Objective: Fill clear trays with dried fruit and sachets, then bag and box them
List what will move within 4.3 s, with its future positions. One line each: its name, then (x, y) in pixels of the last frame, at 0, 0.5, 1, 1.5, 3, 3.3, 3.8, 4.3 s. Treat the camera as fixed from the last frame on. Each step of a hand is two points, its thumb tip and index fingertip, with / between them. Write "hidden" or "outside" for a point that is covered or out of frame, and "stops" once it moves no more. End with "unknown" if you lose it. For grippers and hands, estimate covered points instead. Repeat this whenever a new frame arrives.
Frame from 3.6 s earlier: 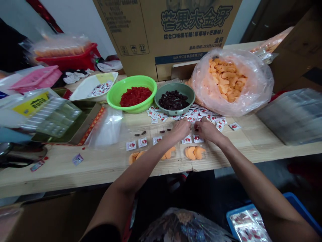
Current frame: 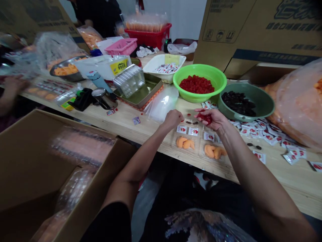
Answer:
handful of red dried fruit: hidden (205, 118) (192, 118) (212, 120) (224, 125) (218, 122) (228, 129) (214, 124)
left hand: (183, 119)/(184, 121) (181, 117)/(182, 117) (180, 116)/(182, 116) (190, 112)/(190, 113) (195, 120)/(197, 122) (201, 122)/(203, 123) (188, 114)/(191, 111) (151, 108)/(149, 104)

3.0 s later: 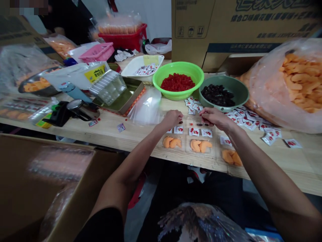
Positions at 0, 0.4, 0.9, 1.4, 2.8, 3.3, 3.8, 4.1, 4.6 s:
handful of red dried fruit: (206, 119) (200, 118) (209, 123) (197, 120) (197, 118) (193, 117) (206, 115) (206, 119) (197, 120)
left hand: (180, 118)/(182, 120) (185, 119)/(187, 120) (170, 114)/(173, 111) (134, 113)/(131, 110) (175, 123)/(175, 125) (187, 122)/(188, 123) (184, 118)/(187, 119) (190, 119)/(192, 120) (190, 119)/(192, 120)
right hand: (202, 117)/(200, 116) (196, 114)/(194, 116) (203, 117)/(202, 119) (195, 119)/(192, 119) (196, 118)/(193, 120) (194, 116)/(194, 117) (205, 116)/(199, 114) (205, 118)/(202, 119) (200, 121)/(197, 119)

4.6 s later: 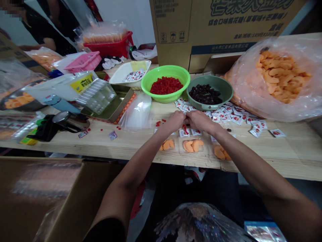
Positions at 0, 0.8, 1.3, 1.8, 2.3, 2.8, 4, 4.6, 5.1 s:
handful of red dried fruit: (187, 120) (184, 121) (189, 119) (188, 120) (199, 126) (200, 124) (235, 120) (235, 124) (234, 124)
left hand: (181, 120)/(183, 121) (180, 126)/(181, 126) (180, 128)/(181, 128) (179, 129)/(181, 128) (189, 119)/(191, 119) (190, 118)/(194, 118) (217, 124)/(215, 127) (219, 125)/(221, 125) (221, 122)/(221, 124)
right hand: (190, 121)/(187, 120) (187, 124)/(185, 121) (190, 123)/(189, 120) (190, 121)/(190, 119) (201, 129)/(198, 127) (203, 128)/(200, 127) (238, 120)/(230, 119) (236, 126)/(230, 121) (233, 124)/(231, 122)

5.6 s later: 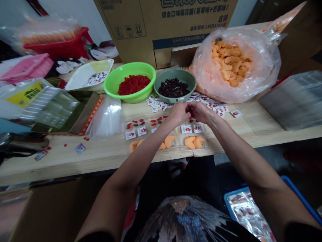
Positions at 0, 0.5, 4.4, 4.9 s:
handful of red dried fruit: (190, 110) (195, 115) hidden hidden
left hand: (187, 114)/(189, 113) (182, 119)/(184, 118) (75, 151)/(74, 146) (80, 145)/(74, 141)
right hand: (187, 106)/(187, 107) (192, 115)/(188, 114) (115, 78)/(116, 72) (160, 100)/(155, 93)

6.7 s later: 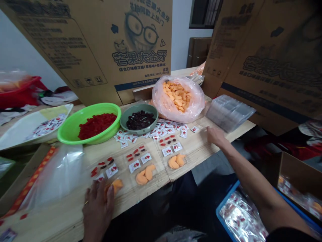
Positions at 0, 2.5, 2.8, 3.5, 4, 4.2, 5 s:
clear plastic tray lid: (206, 128) hidden (123, 185) (106, 186) (110, 179) stops
clear plastic tray lid: (206, 128) hidden (126, 183) (140, 166) (142, 169) (147, 165) (146, 164)

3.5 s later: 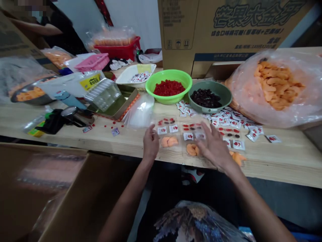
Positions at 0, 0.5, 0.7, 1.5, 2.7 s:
clear plastic tray lid: (167, 134) (167, 131) (170, 132) (167, 131) (173, 132)
clear plastic tray lid: (199, 136) (193, 139) (199, 138) (196, 137) (209, 136)
left hand: (157, 132)/(154, 124) (176, 126)/(171, 120) (179, 127)/(172, 119) (172, 127)/(168, 119) (177, 125)/(172, 118)
right hand: (198, 137)/(205, 121) (185, 139)/(190, 127) (191, 137)/(196, 127) (185, 140)/(185, 130) (198, 138)/(201, 128)

